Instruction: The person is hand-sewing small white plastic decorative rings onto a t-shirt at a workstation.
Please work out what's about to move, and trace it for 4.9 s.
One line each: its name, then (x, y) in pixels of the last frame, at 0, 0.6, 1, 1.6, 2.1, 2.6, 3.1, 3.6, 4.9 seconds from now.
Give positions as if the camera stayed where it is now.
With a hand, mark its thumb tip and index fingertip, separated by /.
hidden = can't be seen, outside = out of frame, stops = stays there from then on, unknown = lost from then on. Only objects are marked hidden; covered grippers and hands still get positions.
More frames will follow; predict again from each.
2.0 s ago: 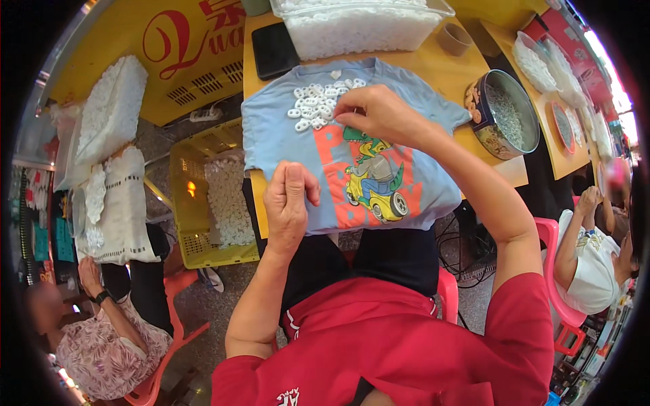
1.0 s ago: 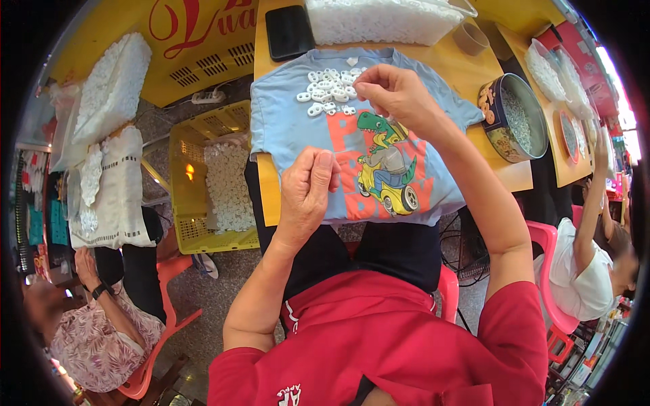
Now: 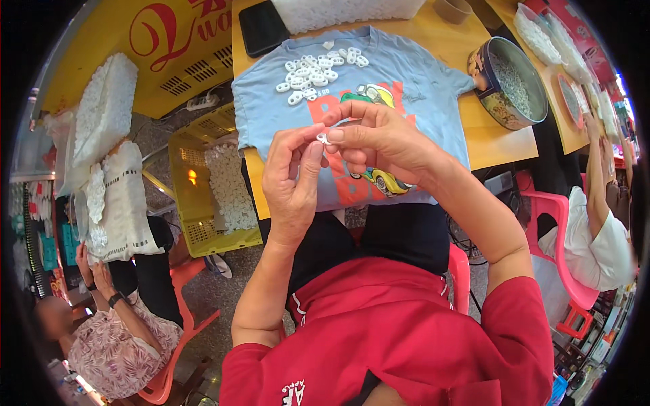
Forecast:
white oval plastic piece: (323, 138) (325, 148) (338, 144) (340, 149) (344, 152) (345, 152) (345, 153) (346, 153) (340, 141)
left hand: (318, 145)/(317, 128) (327, 157)/(327, 150) (340, 150)/(340, 142) (336, 149)/(336, 142) (340, 151)/(339, 146) (341, 152)/(340, 145) (342, 152)/(341, 146) (342, 154)/(342, 147) (337, 145)/(336, 137)
right hand: (334, 130)/(327, 123) (341, 150)/(337, 143) (357, 149)/(357, 139) (435, 98)/(436, 93) (408, 100)/(407, 95) (404, 91)/(407, 89) (412, 95)/(411, 89) (417, 102)/(418, 95) (358, 134)/(349, 129)

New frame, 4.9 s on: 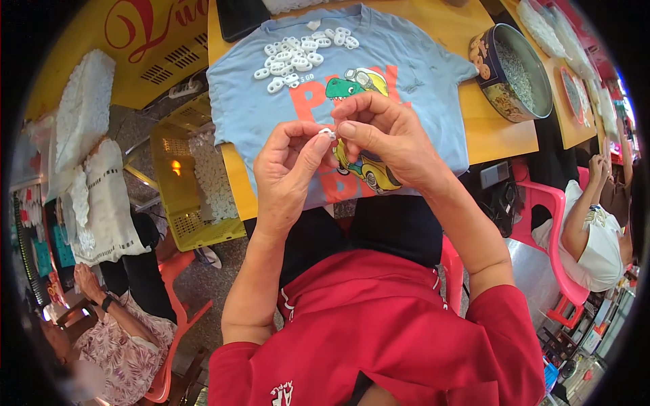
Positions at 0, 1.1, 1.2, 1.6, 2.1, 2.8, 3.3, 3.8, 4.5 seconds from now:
white oval plastic piece: (326, 133) (318, 127) (312, 126) (315, 130) (326, 141) (323, 140) (332, 156) (313, 140) (290, 135)
small metal spring: (334, 130) (322, 126) (317, 125) (327, 127) (332, 137) (329, 145) (338, 165) hidden hidden
left hand: (322, 139)/(321, 129) (316, 136)/(315, 131) (312, 132)/(311, 128) (310, 135)/(313, 129) (324, 148)/(331, 146) (317, 142)/(331, 147) (324, 156)/(340, 165) (311, 143)/(323, 153) (283, 139)/(299, 147)
right hand: (345, 127)/(335, 120) (328, 133)/(324, 118) (328, 129)/(323, 112) (347, 122)/(339, 110) (340, 143)/(346, 136) (340, 139)/(345, 140) (346, 160)/(358, 156) (328, 146)/(334, 148) (279, 84)/(275, 74)

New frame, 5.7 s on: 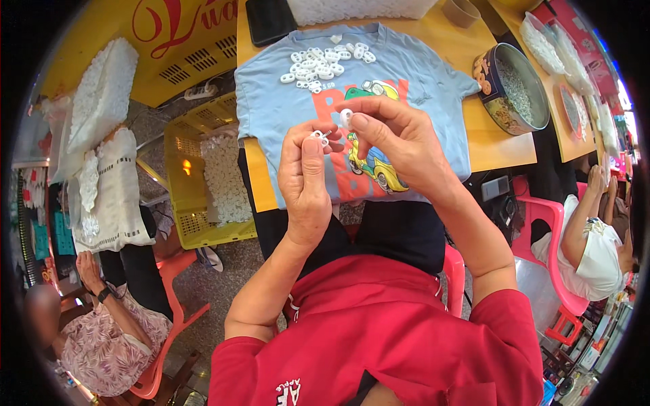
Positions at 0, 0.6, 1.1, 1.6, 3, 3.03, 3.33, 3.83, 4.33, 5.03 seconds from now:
white oval plastic piece: (319, 137) (325, 139) (324, 140) (318, 146) (332, 184) (330, 181) (324, 164) hidden hidden hidden
white oval plastic piece: (346, 118) (338, 129) (330, 132) (320, 140) (332, 180) (330, 178) (322, 159) hidden hidden hidden
white oval plastic piece: (315, 86) (315, 86) (315, 86) (315, 86) (315, 86) (315, 86) (315, 86) hidden hidden (335, 127)
left hand: (310, 140)/(328, 131) (317, 142)/(332, 143) (320, 145)/(331, 148) (313, 150)/(322, 159) (327, 202)/(357, 131) (329, 199)/(358, 132) (308, 159)/(345, 112) (316, 134)/(332, 116) unknown
right hand: (354, 120)/(342, 110) (352, 128)/(333, 119) (344, 135)/(331, 121) (335, 145)/(321, 130) (346, 175)/(322, 169) (347, 175)/(324, 169) (338, 155)/(320, 152) (287, 69)/(282, 62) (307, 81)/(310, 75) (341, 121)/(340, 127)

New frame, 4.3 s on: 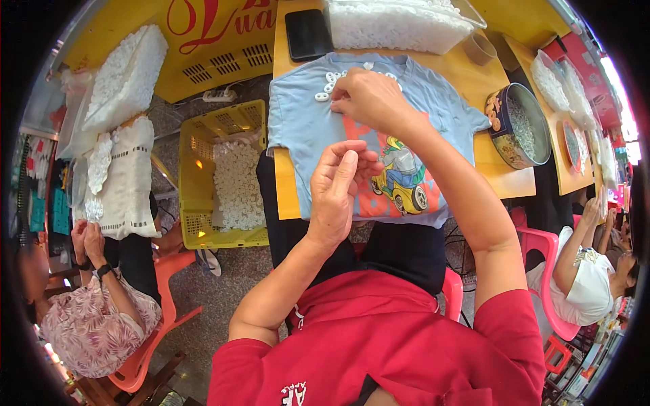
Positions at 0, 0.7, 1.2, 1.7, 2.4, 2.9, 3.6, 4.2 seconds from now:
white oval plastic piece: hidden (365, 149) (372, 158) (370, 160) (375, 164) (379, 167) (363, 163) (367, 163)
right hand: (339, 103)/(341, 97) (374, 144)/(370, 149) (385, 161)/(373, 156) (378, 163)/(369, 160) (383, 168)/(389, 161) (387, 170)/(396, 162) (465, 116)/(467, 111) (463, 106)/(464, 103)

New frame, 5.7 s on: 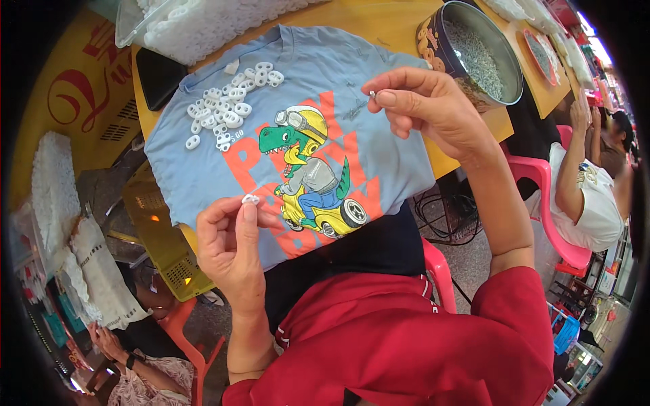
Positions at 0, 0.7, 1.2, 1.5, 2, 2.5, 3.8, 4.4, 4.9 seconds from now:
white oval plastic piece: (250, 200) (236, 168) stops
tangle of small metal springs: (372, 94) (368, 137) (381, 138) (373, 134) (373, 128) (367, 133) (375, 139) (373, 137) (372, 191)
left hand: (251, 208)/(241, 199) (356, 145)/(351, 135) (373, 139)/(367, 139) (365, 126)/(362, 139) (362, 130)/(353, 136) (357, 121)/(362, 139) (356, 132)/(371, 148) (373, 148)/(363, 141) (366, 165)/(370, 188)
right hand: (384, 95)/(367, 93) (384, 139)/(370, 126) (393, 145)/(387, 125) (383, 142)/(398, 125) (391, 132)/(384, 115) (382, 142)/(387, 131) (388, 135)/(384, 127) (386, 139)/(381, 133) (380, 193)/(388, 179)

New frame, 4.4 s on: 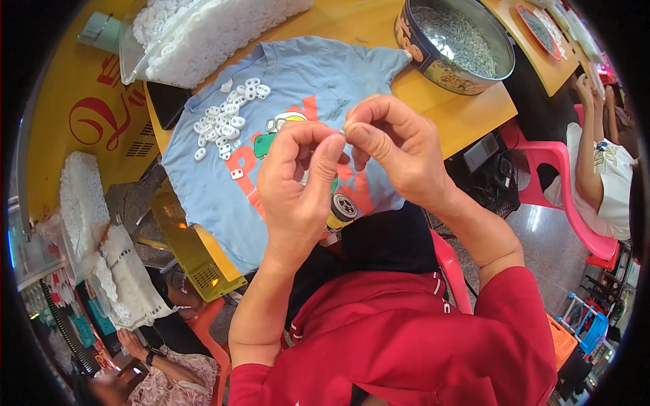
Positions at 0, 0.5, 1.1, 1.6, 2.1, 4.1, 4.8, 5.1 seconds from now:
white oval plastic piece: (237, 174) (237, 174) (237, 174) (237, 174) (237, 174) (242, 185) (271, 199) (263, 198)
tangle of small metal springs: (342, 132) (346, 184) hidden hidden hidden hidden hidden hidden
left hand: (342, 143)/(333, 138) (337, 160)/(348, 181) (303, 164)/(325, 178) (247, 187)/(266, 195) (213, 202)/(232, 207) (243, 190)/(237, 185) (268, 205)/(266, 193) (261, 204)/(261, 192)
right hand: (355, 132)/(352, 128) (356, 185)/(359, 171) (376, 80)/(369, 69) (350, 111)/(352, 103) (364, 113)/(365, 107) (345, 84)/(346, 77) (331, 111)/(330, 105) (335, 108)/(335, 105)

